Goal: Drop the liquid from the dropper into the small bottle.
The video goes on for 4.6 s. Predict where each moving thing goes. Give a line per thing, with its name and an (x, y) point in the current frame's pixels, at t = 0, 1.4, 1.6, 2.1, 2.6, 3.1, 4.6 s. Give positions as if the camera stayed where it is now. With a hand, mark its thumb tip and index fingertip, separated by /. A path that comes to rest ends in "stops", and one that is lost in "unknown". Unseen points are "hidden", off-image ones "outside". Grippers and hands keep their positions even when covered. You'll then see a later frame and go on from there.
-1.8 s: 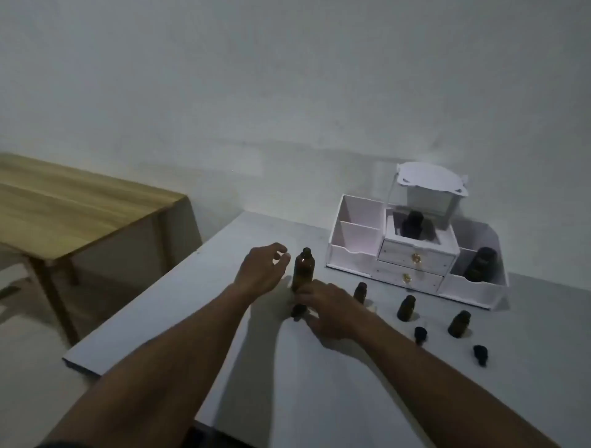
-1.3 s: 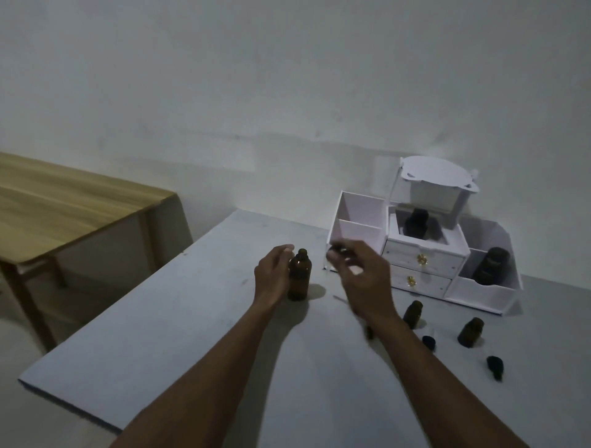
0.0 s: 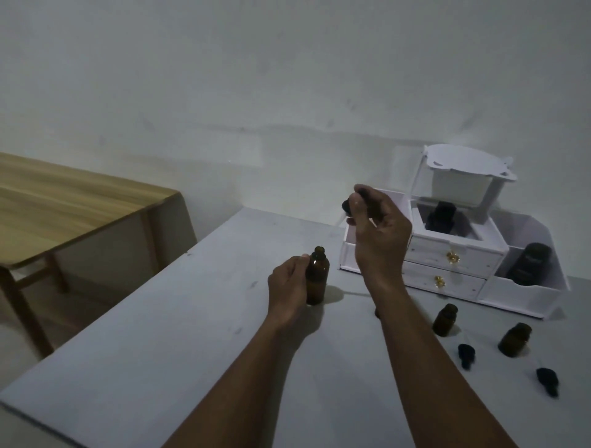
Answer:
large black-capped glass dropper: (349, 207) (319, 249) (328, 221) (414, 217) (426, 236) (414, 245) (417, 215)
left hand: (305, 255)/(315, 264) (306, 258)/(316, 271) (305, 255)/(312, 256) (367, 279)/(375, 280) (405, 309)/(388, 282) (401, 311)/(399, 297) (352, 279)/(353, 269)
right hand: (355, 195)/(358, 187) (317, 232)/(319, 229) (329, 207)/(331, 205) (423, 202)/(422, 195) (429, 220)/(434, 218) (416, 229)/(414, 226) (426, 199)/(425, 195)

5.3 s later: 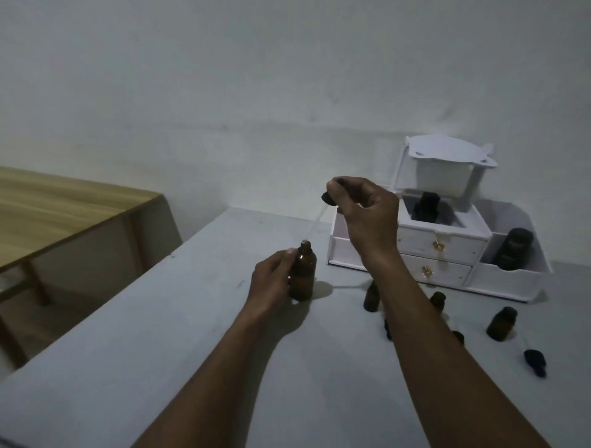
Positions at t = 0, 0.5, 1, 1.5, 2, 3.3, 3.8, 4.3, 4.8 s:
large black-capped glass dropper: (329, 199) (305, 233) (304, 246) (304, 247) (322, 200) (403, 237) (399, 246) (413, 221) (357, 191)
left hand: (296, 250)/(306, 252) (297, 248)/(307, 259) (299, 248)/(308, 260) (297, 251)/(306, 260) (292, 248)/(295, 244) (393, 304)/(388, 287) (388, 301)/(384, 285) (382, 287)/(372, 262) (304, 266)/(289, 238)
right hand: (333, 185)/(333, 183) (303, 221)/(304, 216) (301, 231)/(302, 229) (303, 230)/(303, 231) (323, 183)/(324, 182) (404, 219)/(404, 217) (398, 229)/(401, 231) (416, 203)/(416, 201) (360, 175)/(360, 171)

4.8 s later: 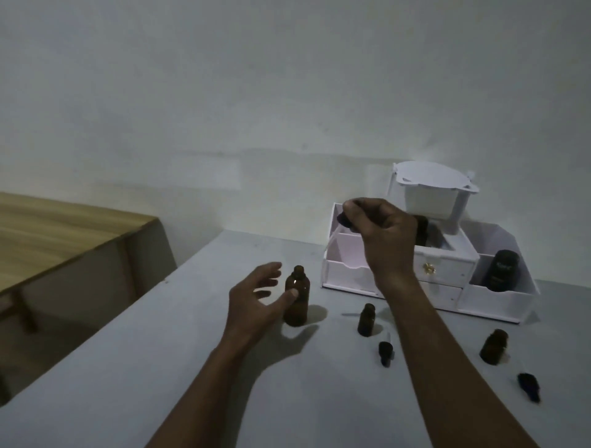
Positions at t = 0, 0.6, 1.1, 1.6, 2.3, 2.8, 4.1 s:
large black-capped glass dropper: (345, 220) (323, 229) (299, 270) (299, 271) (337, 212) (406, 245) (384, 269)
left hand: (297, 291)/(282, 264) (296, 305)/(290, 279) (298, 301)/(291, 277) (299, 301)/(292, 279) (294, 278)/(282, 260) (378, 326)/(358, 294) (374, 322)/(369, 307)
right hand: (348, 204)/(348, 201) (325, 213)/(326, 211) (295, 253)/(295, 254) (296, 255)/(295, 257) (339, 197)/(341, 194) (409, 227)/(410, 224) (383, 252)/(383, 255)

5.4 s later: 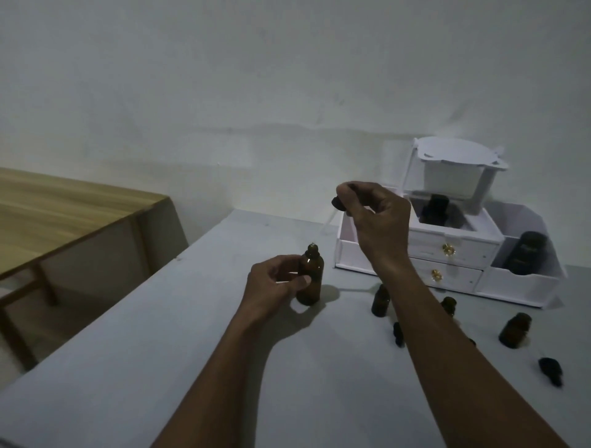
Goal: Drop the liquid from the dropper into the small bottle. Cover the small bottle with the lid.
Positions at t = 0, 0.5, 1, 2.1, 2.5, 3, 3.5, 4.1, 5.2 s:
large black-capped glass dropper: (339, 203) (322, 223) (312, 247) stops
small black dropper lid: (398, 333) (398, 333) (398, 333) (398, 268) (390, 276) (386, 285) stops
left hand: (307, 279)/(305, 258) (309, 278)/(304, 258) (302, 256)/(297, 244) (403, 309)/(392, 291) (392, 305)/(390, 292) stops
right hand: (342, 187)/(344, 184) (323, 208)/(322, 205) (334, 231)/(336, 219) (400, 264)/(398, 253) (390, 274)/(387, 262) (383, 289)/(383, 267) (382, 285)/(381, 270) (384, 287)/(381, 267) (387, 288)/(381, 273)

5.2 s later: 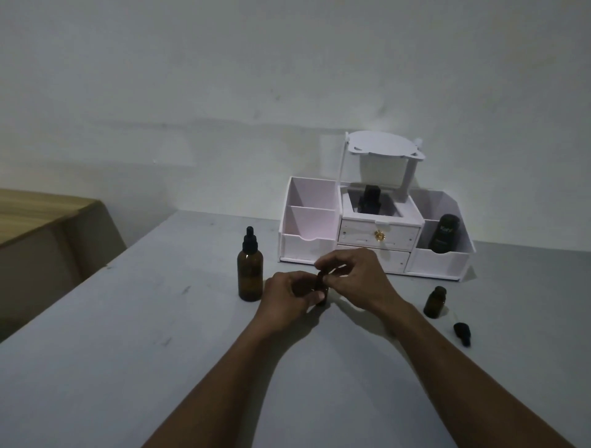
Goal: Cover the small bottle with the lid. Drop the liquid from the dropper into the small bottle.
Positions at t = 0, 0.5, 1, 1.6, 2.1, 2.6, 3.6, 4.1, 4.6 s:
large black-capped glass dropper: (249, 242) (249, 242) (249, 242) (248, 245) (249, 245) (258, 196) (407, 232) (401, 237) (397, 243)
left hand: (327, 295)/(328, 282) (327, 298)/(329, 284) (243, 271)/(244, 262) (258, 277)/(245, 253) (254, 277)/(244, 253) (259, 280)/(239, 246) (397, 300)/(365, 268) (389, 301)/(388, 287) (386, 298)/(380, 279)
right hand: (322, 275)/(317, 262) (316, 275)/(316, 263) (298, 233)/(301, 221) (242, 232)/(244, 225) (246, 230)/(246, 229) (255, 181)/(257, 178) (408, 215)/(405, 215) (401, 220)/(400, 218) (396, 226)/(397, 228)

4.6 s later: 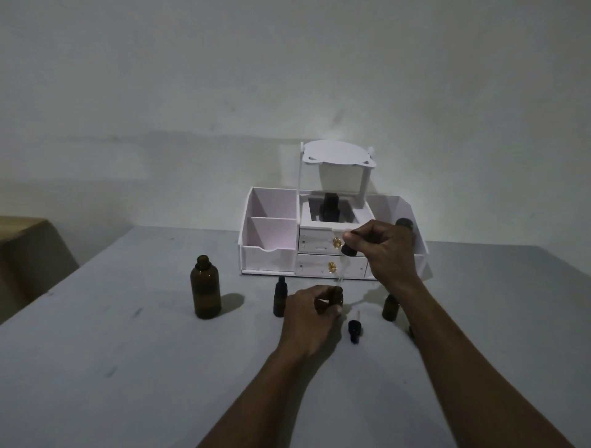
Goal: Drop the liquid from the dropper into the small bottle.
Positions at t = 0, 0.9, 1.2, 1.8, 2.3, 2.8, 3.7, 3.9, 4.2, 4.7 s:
large black-capped glass dropper: (349, 249) (278, 219) (217, 203) (198, 227) (197, 260) (197, 260) (342, 222) (353, 235) (352, 242) (347, 254)
left hand: (342, 304)/(337, 285) (214, 319)/(215, 310) (185, 291)/(176, 277) (208, 292)/(197, 266) (208, 290)/(197, 267) (208, 290)/(198, 268) (324, 306)/(317, 288) (341, 310)/(321, 283) (352, 306)/(328, 279) (344, 304)/(338, 288)
right hand: (347, 233)/(347, 235) (284, 208)/(282, 200) (223, 190)/(226, 182) (198, 213)/(201, 208) (194, 245)/(194, 245) (194, 245)/(195, 244) (343, 208)/(342, 202) (351, 221)/(351, 217) (349, 226)/(350, 224) (343, 238)/(346, 241)

